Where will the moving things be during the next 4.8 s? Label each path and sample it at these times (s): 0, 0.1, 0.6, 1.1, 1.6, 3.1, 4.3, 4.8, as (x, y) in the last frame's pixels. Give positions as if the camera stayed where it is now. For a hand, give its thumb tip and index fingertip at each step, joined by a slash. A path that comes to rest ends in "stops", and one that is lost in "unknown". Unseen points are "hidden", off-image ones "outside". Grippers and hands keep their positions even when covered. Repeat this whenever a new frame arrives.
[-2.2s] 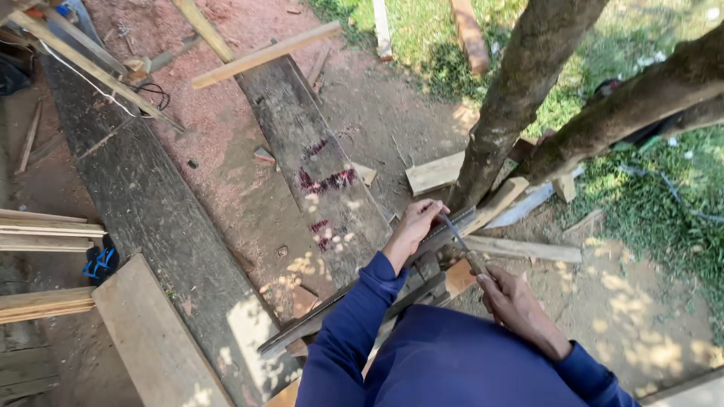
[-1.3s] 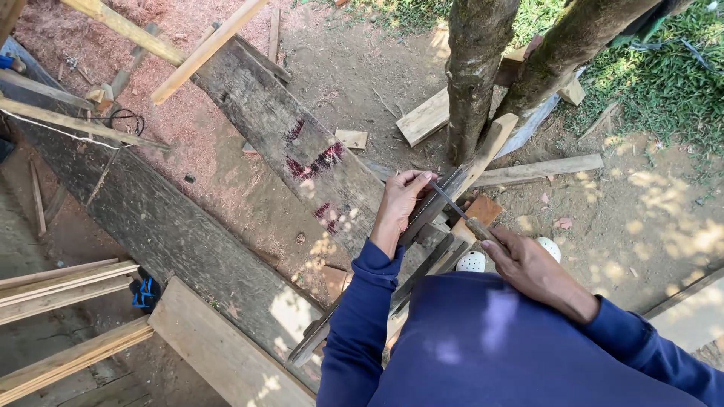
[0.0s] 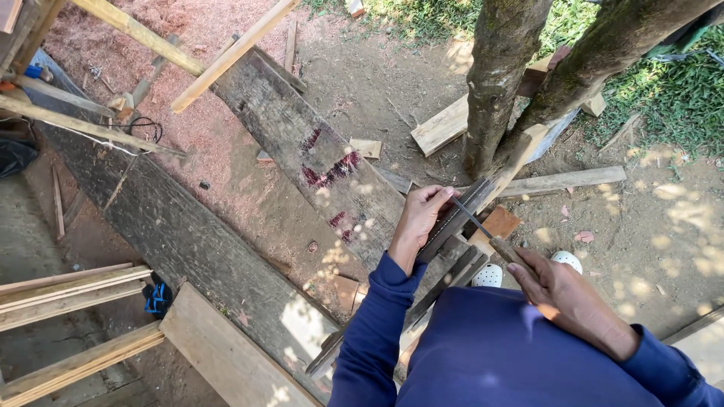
metal file with wooden handle: (491, 237) (492, 239) (495, 239) (491, 237) (489, 239) (486, 238) (470, 220) (470, 221)
left hand: (451, 190)/(457, 196) (451, 190)/(458, 196) (452, 191)/(459, 195) (449, 188)/(455, 192) (446, 189)/(452, 194) (448, 188)/(450, 192) (436, 178)/(441, 187) (436, 176)/(441, 185)
right hand: (510, 274)/(512, 264) (509, 273)/(511, 260) (513, 270)/(513, 253) (510, 267)/(509, 268) (505, 263)/(503, 268) (501, 264)/(492, 257) (482, 238)/(485, 249) (483, 241)/(484, 249)

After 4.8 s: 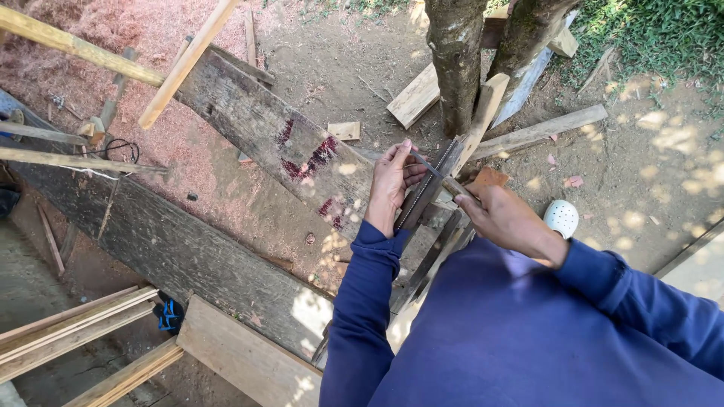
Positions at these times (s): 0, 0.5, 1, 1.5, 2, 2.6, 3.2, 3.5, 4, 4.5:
metal file with wooden handle: (446, 181) (446, 180) (444, 180) (457, 188) (455, 187) (456, 186) (457, 188) (461, 202) (464, 205) (451, 211)
left hand: (407, 142)/(414, 150) (409, 140)/(416, 150) (404, 141)/(412, 149) (415, 142)/(424, 148) (417, 143)/(425, 149) (412, 141)/(422, 148) (410, 142)/(420, 148) (421, 150)/(426, 155) (416, 150)/(421, 158) (410, 158)/(414, 158)
right hand: (458, 197)/(463, 205) (457, 198)/(467, 209) (454, 196)/(466, 205) (471, 211)/(479, 220) (467, 208)/(476, 213) (471, 213)/(482, 206) (475, 218)/(486, 202) (478, 234)/(490, 222) (481, 239)/(492, 219) (466, 234)/(473, 235)

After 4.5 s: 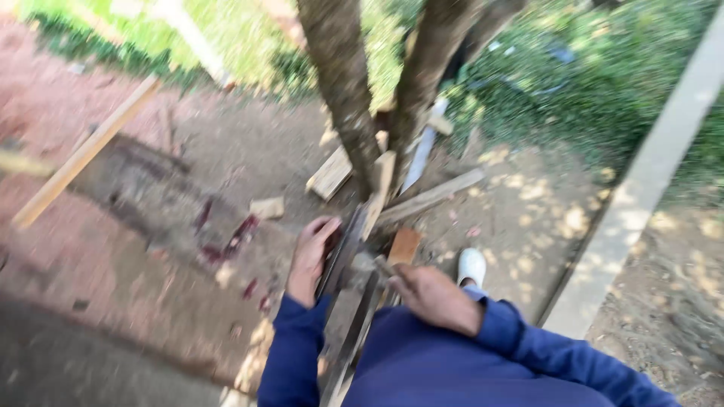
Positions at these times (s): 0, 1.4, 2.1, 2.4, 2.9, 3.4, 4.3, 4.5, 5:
metal file with wooden handle: (378, 265) (384, 251) (378, 247) (384, 254) (382, 253) (388, 255) (376, 257) (379, 258) (385, 262)
right hand: (392, 282)/(399, 283) (393, 275)/(405, 278) (391, 264)/(396, 267) (396, 277)/(398, 278) (394, 275)/(400, 284) (396, 275)/(408, 285) (387, 286)/(393, 268) (391, 286)/(395, 263) (394, 286)/(401, 280)

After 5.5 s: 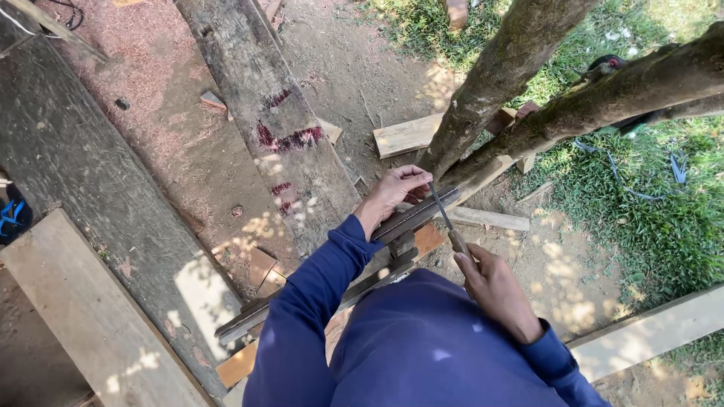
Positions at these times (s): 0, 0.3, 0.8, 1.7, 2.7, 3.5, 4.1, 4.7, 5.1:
right hand: (457, 257)/(457, 266) (455, 252)/(456, 258) (453, 244)/(454, 256) (456, 256)/(452, 260) (454, 250)/(452, 259) (456, 238)/(442, 242) (460, 247)/(443, 251) (460, 256)/(443, 258) (458, 249)/(444, 251)

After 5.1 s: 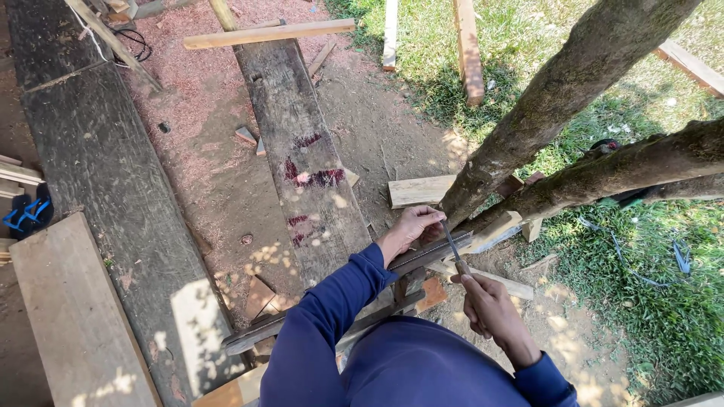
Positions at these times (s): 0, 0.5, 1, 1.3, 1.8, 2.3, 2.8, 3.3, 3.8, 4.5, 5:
metal file with wooden handle: (458, 260) (458, 263) (458, 267) (461, 277) (459, 274) (461, 272) (457, 267) (457, 265) (459, 263) (461, 270) (452, 264)
right hand: (466, 279)/(452, 282) (466, 280)/(449, 285) (465, 284)/(449, 288) (467, 292)/(453, 298) (466, 289)/(451, 295) (468, 288)/(454, 295) (463, 285)/(448, 290) (464, 283)/(450, 288) (465, 280)/(448, 283) (467, 287)/(451, 292) (452, 285)/(451, 290)

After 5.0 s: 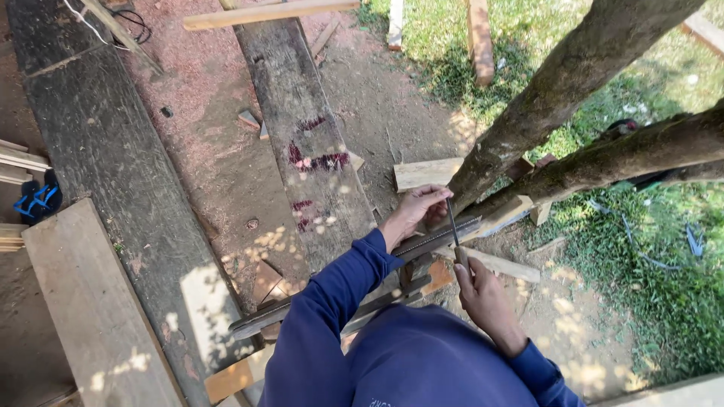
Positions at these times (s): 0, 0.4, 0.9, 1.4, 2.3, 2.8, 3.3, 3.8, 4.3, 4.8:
left hand: (444, 193)/(449, 196) (447, 198)/(452, 200) (449, 201)/(453, 203) (446, 198)/(449, 201) (446, 198)/(448, 200) (447, 203)/(447, 206) (446, 205)/(447, 208) stops
right hand: (458, 269)/(457, 274) (463, 275)/(469, 264) (468, 273)/(462, 268) (473, 263)/(458, 268) (472, 260)/(455, 267) (471, 269)/(453, 275) (473, 273)/(454, 280) stops

